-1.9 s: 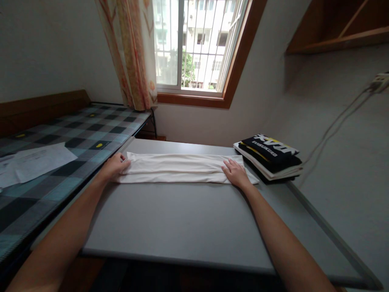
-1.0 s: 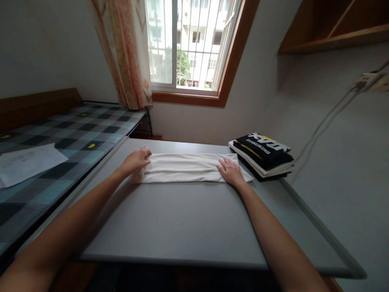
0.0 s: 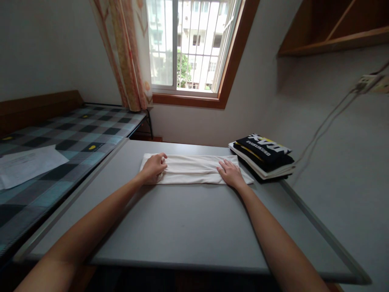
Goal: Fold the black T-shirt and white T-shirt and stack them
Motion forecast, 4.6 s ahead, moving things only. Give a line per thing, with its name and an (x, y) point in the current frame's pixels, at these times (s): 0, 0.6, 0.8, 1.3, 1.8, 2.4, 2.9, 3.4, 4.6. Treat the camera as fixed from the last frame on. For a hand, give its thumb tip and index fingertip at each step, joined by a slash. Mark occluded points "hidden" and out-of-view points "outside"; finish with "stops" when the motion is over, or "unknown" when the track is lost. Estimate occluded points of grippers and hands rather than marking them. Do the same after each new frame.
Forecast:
white T-shirt: (191, 170) (192, 170) (192, 170) (192, 170) (193, 169) (192, 170) (192, 170) (186, 171) (172, 170)
left hand: (164, 165)/(167, 160) (171, 165)/(168, 156) (170, 166)/(168, 156) (167, 166)/(168, 164) (172, 167)/(172, 167) (173, 165)/(170, 157) (166, 167)/(164, 157) (162, 166)/(159, 165) (162, 167)/(161, 165)
right hand: (218, 167)/(219, 162) (218, 167)/(218, 162) (218, 167)/(219, 162) (218, 167)/(219, 162) (218, 168)/(218, 162) (218, 167)/(219, 162) (217, 166)/(217, 162) (225, 168)/(233, 169) (186, 155)/(185, 153)

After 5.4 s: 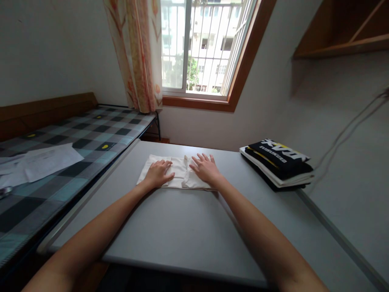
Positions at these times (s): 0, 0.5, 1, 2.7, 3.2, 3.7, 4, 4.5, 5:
left hand: (174, 173)/(172, 166) (169, 171)/(172, 167) (175, 170)/(178, 168) (180, 179)/(181, 171) (180, 179)/(182, 171) (181, 178)/(180, 173) (179, 174)/(177, 173) (179, 170)/(181, 168) (178, 174)/(177, 164)
right hand: (190, 166)/(191, 159) (192, 174)/(193, 166) (191, 174)/(193, 166) unknown

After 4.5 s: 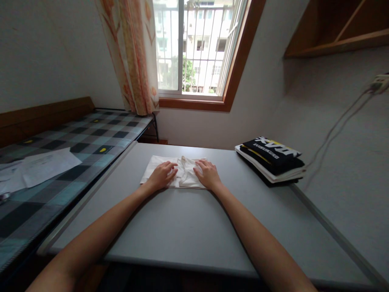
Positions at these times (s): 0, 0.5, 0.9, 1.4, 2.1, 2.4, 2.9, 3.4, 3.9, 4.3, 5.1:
white T-shirt: (179, 173) (180, 173) (179, 174) (193, 173) (179, 171) (180, 174) (178, 173) (179, 174) (182, 171) (179, 181) (179, 183)
left hand: (176, 170)/(178, 168) (176, 174)/(175, 164) (153, 160)/(148, 159) (173, 173)/(174, 167) (173, 162)/(167, 152) (176, 170)/(174, 160) (174, 169)/(170, 158) (176, 171)/(170, 157) (172, 166)/(173, 163) (172, 170)/(172, 163) (174, 170)/(178, 162)
right hand: (195, 168)/(195, 163) (206, 166)/(210, 168) (205, 170)/(207, 167) (207, 151)/(210, 142) (189, 170)/(190, 158) (186, 174)/(188, 162) (185, 181)/(182, 161) (190, 179)/(179, 168) (178, 193)/(172, 179) (178, 183)/(177, 178) (190, 171)/(190, 162)

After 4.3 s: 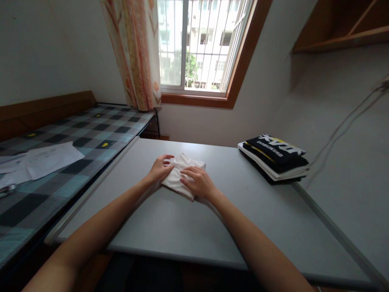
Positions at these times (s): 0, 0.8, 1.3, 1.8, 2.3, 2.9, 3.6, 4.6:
white T-shirt: (182, 176) (183, 179) (184, 181) (187, 190) (202, 157) (208, 161) (209, 161) (279, 144)
left hand: (175, 165)/(174, 159) (176, 165)/(180, 158) (183, 172)/(183, 163) (168, 160)/(169, 164) (169, 161)/(170, 165) (171, 164)/(171, 168) stops
right hand: (181, 178)/(179, 174) (193, 167)/(192, 158) (180, 180)/(190, 166) (182, 174)/(184, 168) (204, 148)/(207, 146) (212, 167)/(211, 164) (214, 172)/(209, 168) (272, 153)/(265, 149)

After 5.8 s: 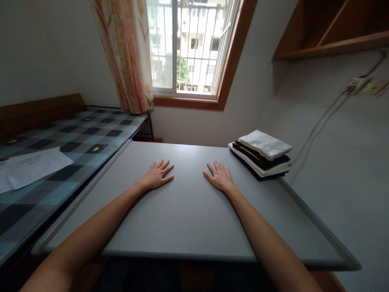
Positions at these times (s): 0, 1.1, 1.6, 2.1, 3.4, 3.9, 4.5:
white T-shirt: (264, 144) (264, 144) (264, 144) (261, 139) (189, 178) (189, 172) (188, 171)

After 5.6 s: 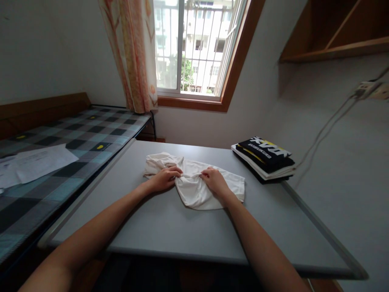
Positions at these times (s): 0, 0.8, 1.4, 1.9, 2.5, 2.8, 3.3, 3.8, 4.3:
white T-shirt: (194, 180) (191, 173) (197, 171) (198, 145) (136, 150) (143, 164) (133, 160) stops
black T-shirt with white and yellow print: (264, 153) (264, 153) (264, 153) (264, 153) (264, 153) (265, 152) (257, 144) (206, 168) (202, 168)
left hand: (178, 179)/(182, 179) (151, 152)/(157, 153) (172, 155)/(172, 155) (209, 131)/(206, 112) (147, 141)/(144, 129) (149, 169)/(152, 156) (159, 160)/(159, 155) (180, 170)/(183, 166) (181, 173)/(182, 162)
right hand: (200, 175)/(199, 176) (225, 160)/(230, 154) (221, 154)/(220, 151) (221, 113)/(206, 125) (244, 144)/(246, 141) (250, 158)/(261, 148) (263, 140)/(261, 134) (189, 169)/(189, 163) (215, 154)/(208, 160)

